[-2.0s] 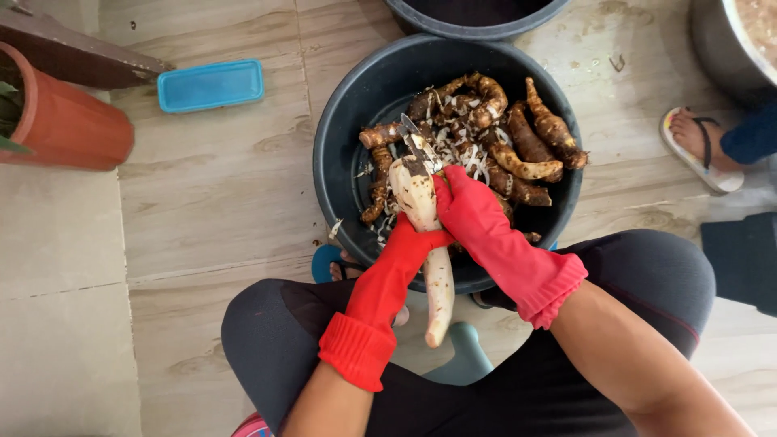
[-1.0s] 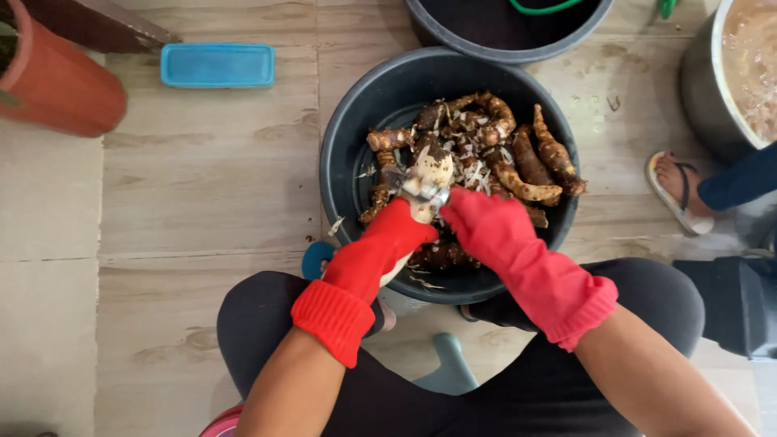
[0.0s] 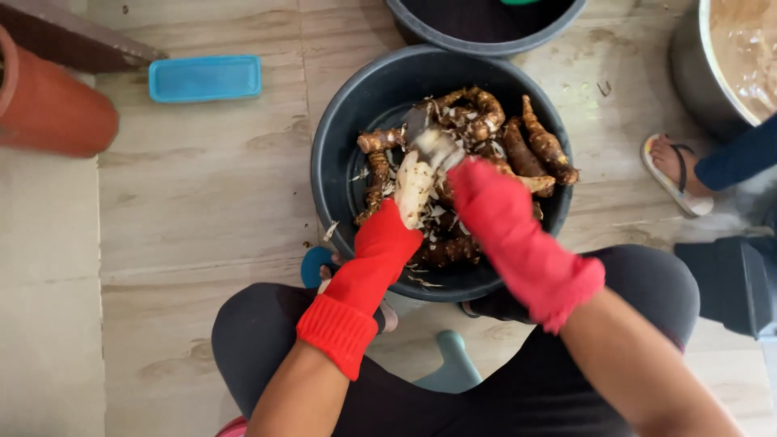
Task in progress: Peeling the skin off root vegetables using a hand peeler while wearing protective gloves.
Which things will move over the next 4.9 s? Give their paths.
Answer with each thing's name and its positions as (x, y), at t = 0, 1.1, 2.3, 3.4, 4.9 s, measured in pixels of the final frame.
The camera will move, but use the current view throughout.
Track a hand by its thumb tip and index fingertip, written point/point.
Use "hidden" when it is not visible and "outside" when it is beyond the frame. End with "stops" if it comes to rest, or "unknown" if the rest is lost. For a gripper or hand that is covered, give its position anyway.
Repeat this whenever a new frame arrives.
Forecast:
yellow-handled metal peeler: (449, 158) (449, 153) (472, 144) (430, 180) (445, 153)
left hand: (415, 231)/(400, 218) (437, 225)/(413, 206) (429, 223)/(403, 188) (433, 218)/(421, 212) (437, 239)/(404, 208)
right hand: (503, 194)/(512, 190) (449, 180)/(461, 173) (474, 157)/(483, 160) (450, 181)/(460, 169) (439, 192)/(456, 190)

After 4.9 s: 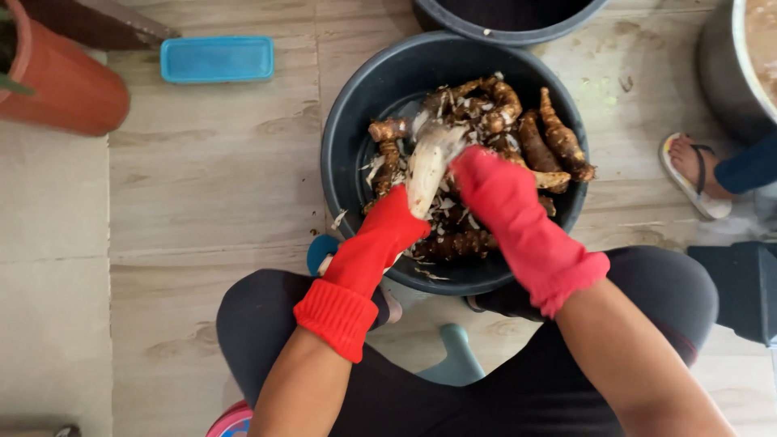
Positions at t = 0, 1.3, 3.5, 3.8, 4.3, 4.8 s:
yellow-handled metal peeler: (454, 146) (465, 137) (428, 176) (430, 173) (488, 120) (476, 145)
left hand: (444, 233)/(410, 200) (443, 221)/(432, 200) (426, 232)/(419, 184) (426, 220)/(405, 169) (434, 233)/(417, 164) (438, 218)/(408, 160)
right hand: (446, 185)/(463, 184) (472, 161)/(484, 163) (441, 187)/(450, 178) (457, 180)/(463, 178) (482, 139)/(492, 133) (472, 152)/(473, 152)

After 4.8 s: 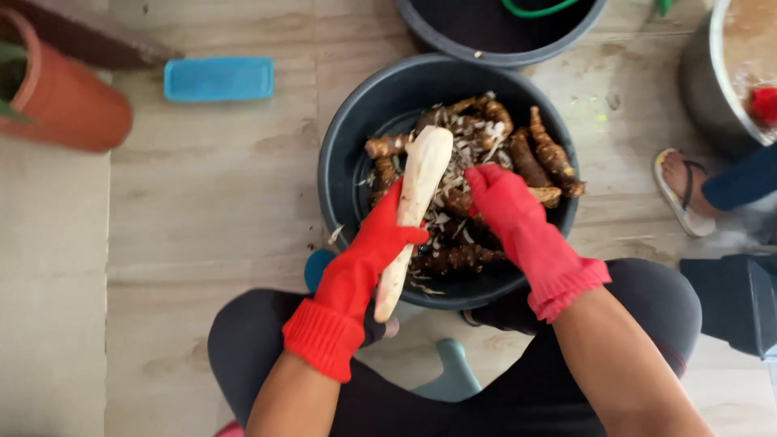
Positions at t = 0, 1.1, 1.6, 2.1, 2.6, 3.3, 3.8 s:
yellow-handled metal peeler: (467, 161) (433, 172) (456, 147) (474, 158) (505, 130) (435, 165) (499, 131)
long curved white root: (409, 221) (406, 199) (412, 199) (423, 207) (428, 216) (395, 170) (413, 185)
left hand: (431, 232)/(403, 176) (407, 201)/(413, 178) (404, 210)/(422, 186) (423, 219)/(433, 180) (409, 213)/(426, 203) (421, 206)/(411, 181) (433, 214)/(419, 187)
right hand: (463, 168)/(464, 168) (439, 188)/(434, 172) (450, 173)/(455, 156) (454, 163)/(458, 161) (481, 143)/(463, 143) (444, 187)/(448, 172) (491, 153)/(504, 156)

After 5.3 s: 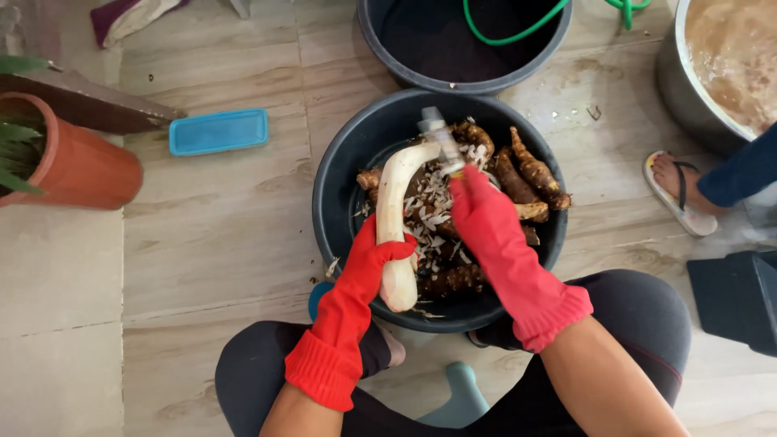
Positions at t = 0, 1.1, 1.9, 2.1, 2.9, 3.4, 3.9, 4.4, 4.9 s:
yellow-handled metal peeler: (450, 158) (403, 210) (466, 173) (436, 189) (489, 199) (458, 261) (459, 265) (458, 258) (509, 213)
long curved white root: (391, 216) (376, 222) (386, 228) (387, 220) (369, 205) (417, 100) (449, 60) (458, 49) (458, 49)
left hand: (415, 247)/(403, 215) (386, 245)/(381, 216) (376, 239)/(386, 207) (378, 240)/(380, 202) (400, 227)/(376, 193) (424, 128)/(420, 114) (465, 91)/(463, 95) (394, 208)/(392, 206) (404, 252)/(389, 246)
right hand: (454, 183)/(464, 172) (424, 214)/(426, 219) (453, 200)/(464, 180) (442, 207)/(449, 190) (494, 210)/(509, 202) (468, 271)/(481, 271) (473, 276)/(484, 277) (469, 267)/(469, 260) (524, 223)/(529, 218)

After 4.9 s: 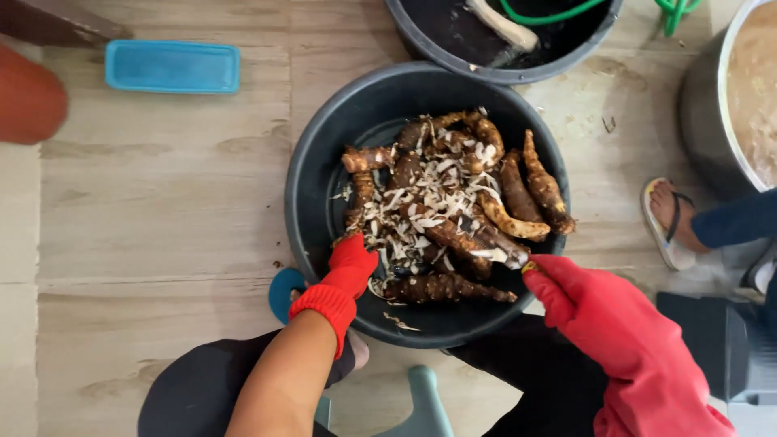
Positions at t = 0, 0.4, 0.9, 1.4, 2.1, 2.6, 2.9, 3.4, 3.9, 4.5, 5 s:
yellow-handled metal peeler: (515, 257) (559, 219) (537, 227) (559, 202) (484, 200) (437, 226) (446, 209) (396, 241) (439, 200) (443, 195) (378, 242)
thick bent brown root: (449, 235) (449, 235) (447, 242) (467, 231) (368, 265) (361, 278) (364, 280) (383, 285) (381, 287) (377, 277) (371, 256)
left hand: (378, 249)/(362, 239) (410, 215)/(404, 185) (445, 242)/(453, 228) (439, 267)/(432, 242) (394, 264)/(384, 232) (379, 263)/(387, 234) (382, 251)/(385, 233) (408, 277)/(390, 229) (399, 287)/(393, 247) (400, 282)/(388, 231) (402, 273)/(378, 243)
right hand: (533, 278)/(534, 264) (577, 250)/(575, 234) (560, 262)/(558, 236) (569, 231)/(572, 206) (478, 229)/(463, 216) (443, 256)/(437, 264) (449, 234)/(450, 218) (416, 259)/(421, 236) (433, 229)/(441, 216) (420, 245)/(427, 226) (409, 268)/(418, 254)

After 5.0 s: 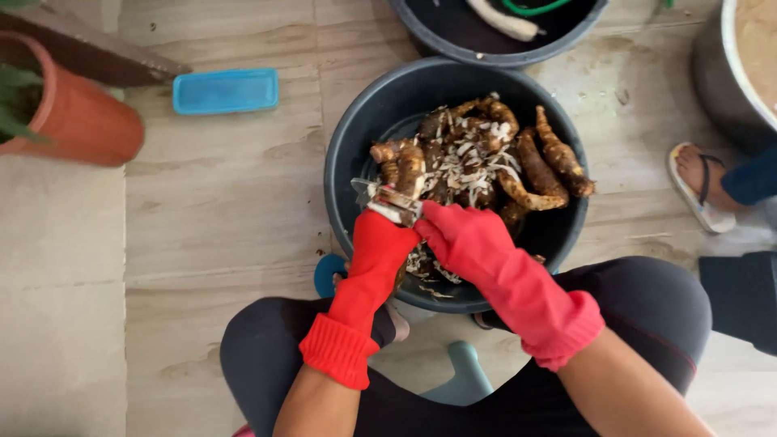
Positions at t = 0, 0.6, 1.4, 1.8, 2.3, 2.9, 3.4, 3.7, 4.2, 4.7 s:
yellow-handled metal peeler: (404, 208) (406, 206) (405, 203) (424, 186) (466, 143) (467, 139) (447, 157) (463, 142) (442, 162) (442, 176)
thick bent brown root: (398, 212) (400, 215) (400, 216) (408, 221) (402, 215) (400, 212) (410, 213) (402, 205) (399, 218) (416, 255)
left hand: (426, 227)/(404, 207) (424, 228)/(404, 206) (420, 228)/(404, 199) (415, 232)/(408, 194) (413, 237)/(401, 191) (415, 235)/(399, 190) (423, 237)/(408, 188) (424, 230)/(399, 182) (424, 232)/(407, 181) (441, 251)/(414, 225)
right hand: (434, 227)/(441, 216) (431, 206)/(435, 187) (429, 213)/(434, 197) (442, 194)/(447, 182) (463, 171)/(471, 165) (470, 168)/(479, 155) (464, 169)/(470, 161) (471, 165)/(470, 160) (460, 168)/(466, 158) (452, 189)/(461, 186)

